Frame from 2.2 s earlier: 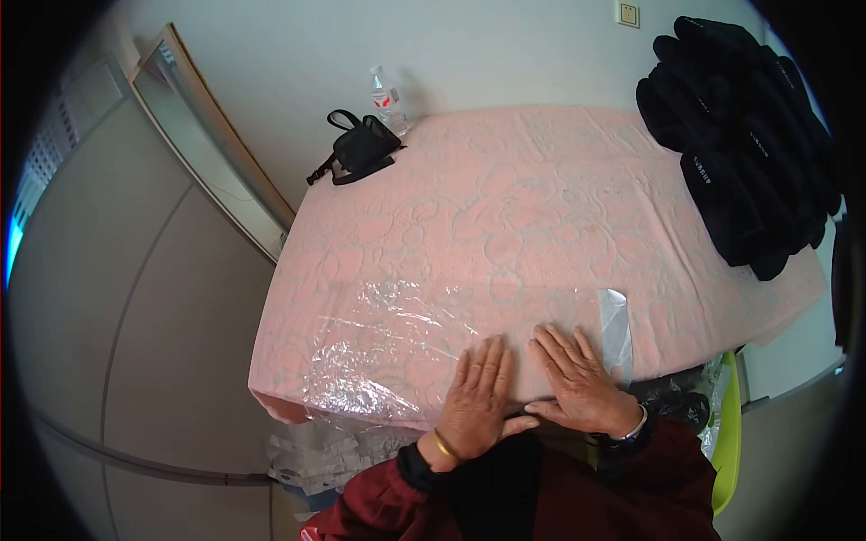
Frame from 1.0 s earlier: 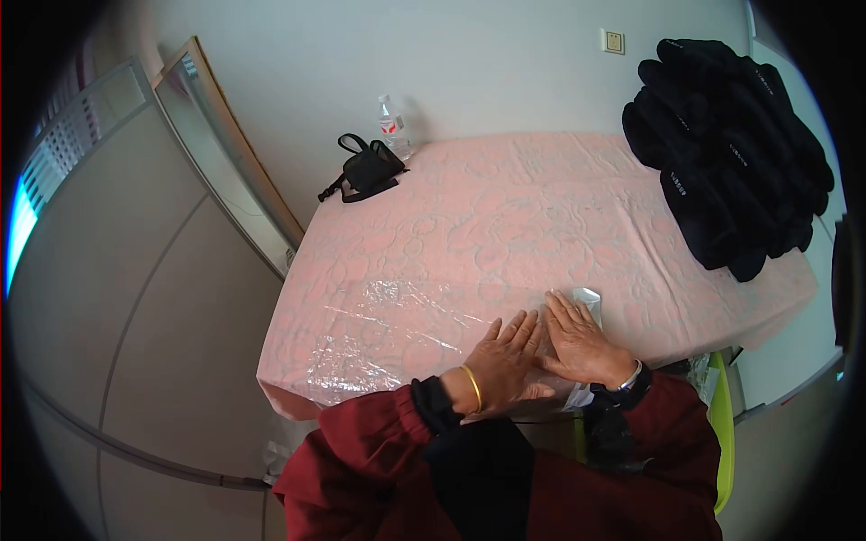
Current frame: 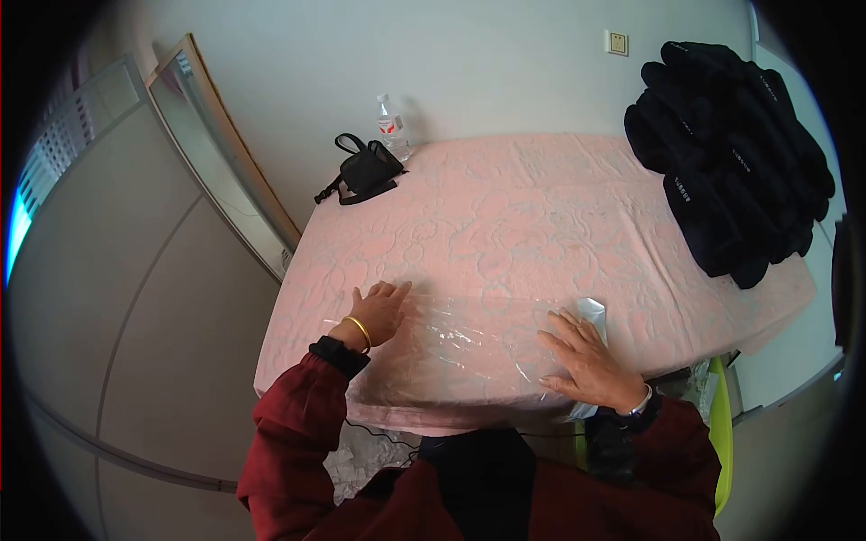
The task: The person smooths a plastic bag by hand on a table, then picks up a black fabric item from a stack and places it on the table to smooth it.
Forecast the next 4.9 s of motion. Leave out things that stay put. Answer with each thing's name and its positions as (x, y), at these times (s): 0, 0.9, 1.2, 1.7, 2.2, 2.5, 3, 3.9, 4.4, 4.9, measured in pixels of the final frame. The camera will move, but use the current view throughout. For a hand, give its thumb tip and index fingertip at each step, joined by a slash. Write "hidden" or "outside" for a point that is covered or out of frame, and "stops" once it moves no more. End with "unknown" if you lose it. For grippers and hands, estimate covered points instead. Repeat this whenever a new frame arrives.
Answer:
clear plastic bag with white handle: (464, 361) (432, 254) (437, 267) (479, 303) (467, 301) (471, 301) (477, 299) (477, 292) (463, 298) (467, 293)
left hand: (403, 316)/(403, 289) (341, 272)/(351, 279) (367, 301)/(371, 309) (376, 349)/(367, 325) (383, 363)/(374, 343) (387, 375)/(381, 359) (532, 414)/(510, 344) (426, 404)/(388, 346) (523, 431)/(501, 361) (418, 416)/(390, 366)
right hand: (546, 383)/(546, 335) (555, 364)/(557, 329) (548, 348)/(536, 332) (556, 355)/(565, 323) (534, 382)/(543, 336) (515, 407)/(531, 348) (490, 411)/(494, 353) (561, 406)/(576, 331) (501, 418)/(499, 358) (541, 407)/(543, 349)

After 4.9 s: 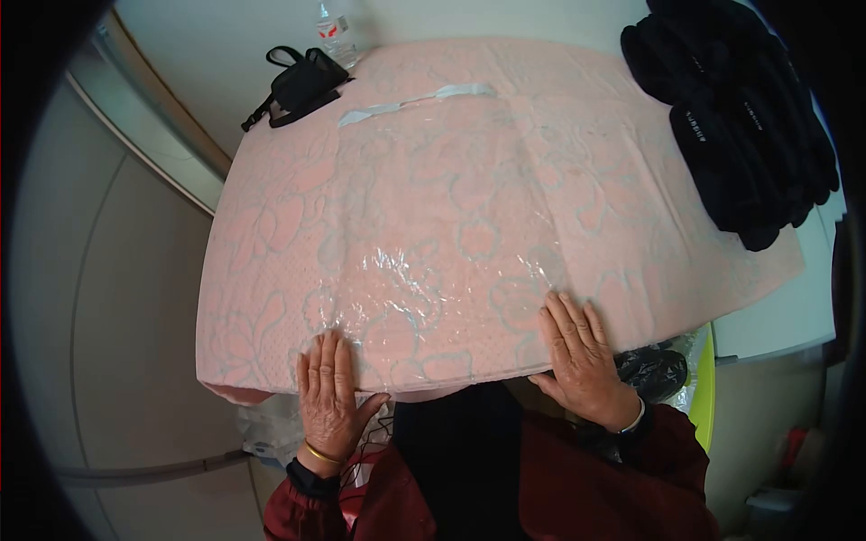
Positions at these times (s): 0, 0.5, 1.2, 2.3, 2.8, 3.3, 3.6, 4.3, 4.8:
clear plastic bag with white handle: (440, 233) (449, 248) (453, 280) (447, 240) (452, 264) (458, 267) (447, 269) (450, 270) (454, 307)
left hand: (388, 396)/(345, 341) (364, 398)/(348, 365) (377, 446)/(358, 417) (403, 393)/(341, 325) (389, 396)/(351, 358) (407, 419)/(354, 361) (517, 405)/(480, 325) (425, 390)/(359, 317) (395, 420)/(372, 371)
right hand: (538, 379)/(546, 312) (557, 392)/(563, 343) (566, 413)/(569, 356) (537, 384)/(562, 298) (545, 413)/(580, 337) (485, 389)/(494, 317) (489, 387)/(496, 314) (532, 378)/(566, 291) (544, 423)/(576, 352)

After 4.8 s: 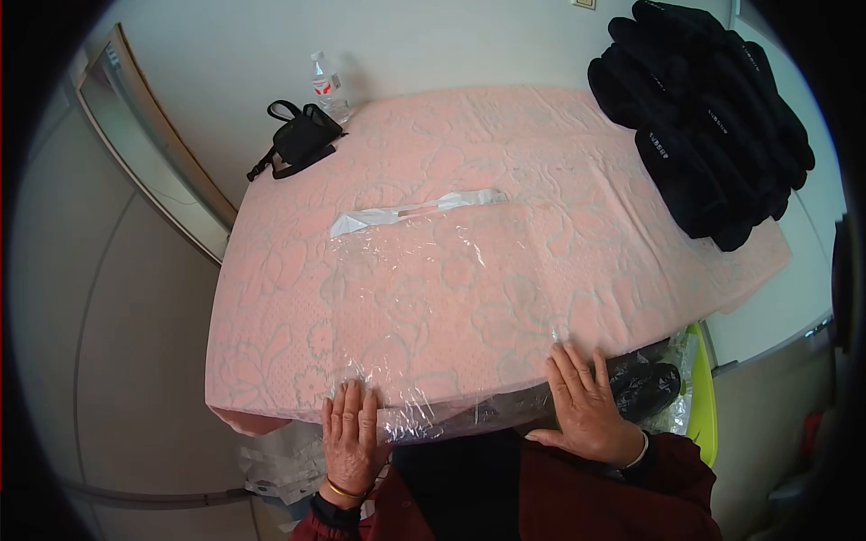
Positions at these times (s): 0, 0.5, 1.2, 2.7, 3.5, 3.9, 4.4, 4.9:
clear plastic bag with white handle: (440, 331) (437, 337) (436, 330) (442, 344) (442, 369) (444, 363) (508, 330) (516, 343)
left hand: (393, 439)/(369, 391) (433, 445)/(385, 389) (376, 387)/(349, 338) (410, 409)/(355, 344) (466, 433)/(424, 353) (411, 415)/(360, 347) (358, 440)/(309, 402) (415, 447)/(417, 440)
right hand: (531, 432)/(552, 362) (489, 409)/(479, 350) (536, 384)/(531, 310) (520, 389)/(534, 311) unknown

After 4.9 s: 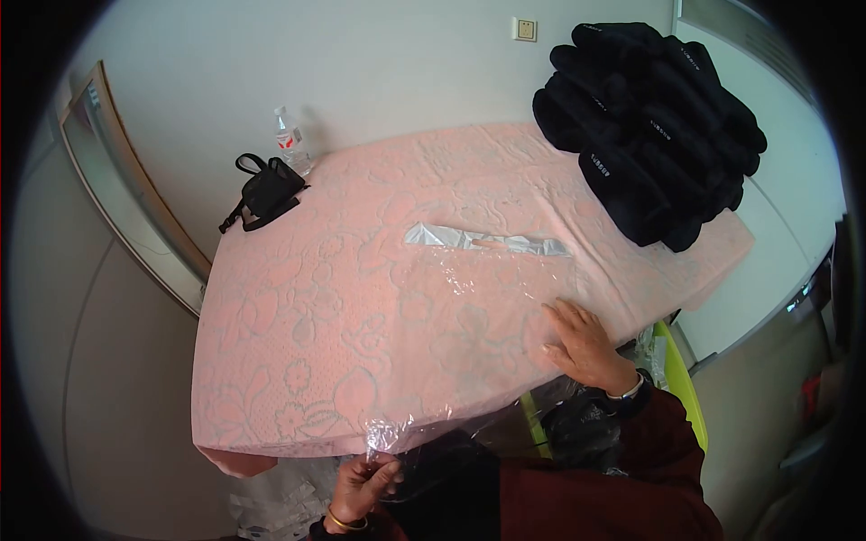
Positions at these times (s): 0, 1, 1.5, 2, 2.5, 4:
clear plastic bag with white handle: (474, 365) (421, 320) (396, 344) (388, 338) (373, 342) (372, 347)
left hand: (393, 470)/(395, 464) (338, 449)/(302, 421) (266, 429)/(264, 418) (400, 436)/(371, 388) (510, 419)/(477, 357) (495, 404)/(465, 350)
right hand: (548, 352)/(550, 309) (468, 399)/(459, 361) (513, 362)/(500, 333) (495, 404)/(480, 368) (480, 404)/(464, 360) (467, 389)/(454, 342)

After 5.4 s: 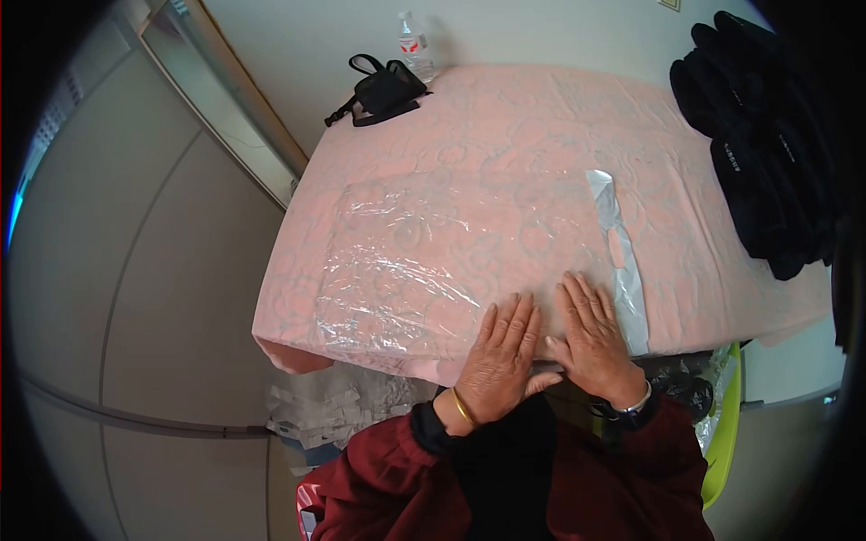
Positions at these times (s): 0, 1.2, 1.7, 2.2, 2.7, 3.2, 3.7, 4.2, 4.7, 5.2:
clear plastic bag with white handle: (476, 270) (467, 289) (474, 280) (490, 295) (476, 299) (483, 301) (489, 305) (479, 307) (485, 296) (490, 294)
left hand: (555, 379)/(539, 306) (540, 384)/(519, 316) (400, 331)/(358, 277) (391, 369)/(344, 319) (549, 387)/(525, 308) (411, 335)/(376, 271) (359, 324)/(318, 283) (565, 344)/(542, 260) (428, 287)/(391, 228) (535, 317)/(514, 242)
right hand: (554, 343)/(562, 285) (545, 383)/(560, 299) (565, 370)/(593, 288) (580, 392)/(612, 323) (560, 367)/(580, 291) (575, 365)/(608, 276) (587, 362)/(618, 279) (561, 326)/(576, 252) (582, 324)/(595, 254) (569, 316)/(575, 244)

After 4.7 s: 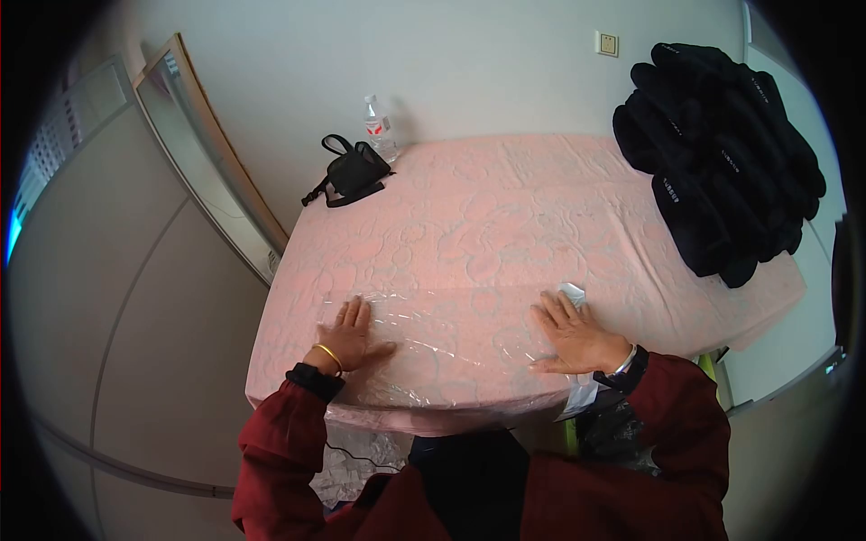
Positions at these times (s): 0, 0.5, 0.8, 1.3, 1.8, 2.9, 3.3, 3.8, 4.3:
clear plastic bag with white handle: (447, 354) (450, 353) (461, 354) (463, 350) (449, 345) (498, 285) (474, 294) (468, 294) (464, 292)
left hand: (398, 351)/(364, 302) (489, 367)/(468, 307) (406, 337)/(375, 295) (380, 381)/(363, 333) (378, 417)/(368, 378) (451, 393)/(430, 348) (379, 405)/(381, 380) (512, 396)/(488, 339) (418, 385)/(386, 335)
right hand: (532, 368)/(540, 308) (520, 363)/(522, 302) (530, 356)/(536, 299) (562, 313)/(559, 278) (550, 312)/(553, 303) (559, 321)/(562, 307) (559, 343)/(565, 316) (488, 386)/(489, 339) (524, 381)/(539, 323)

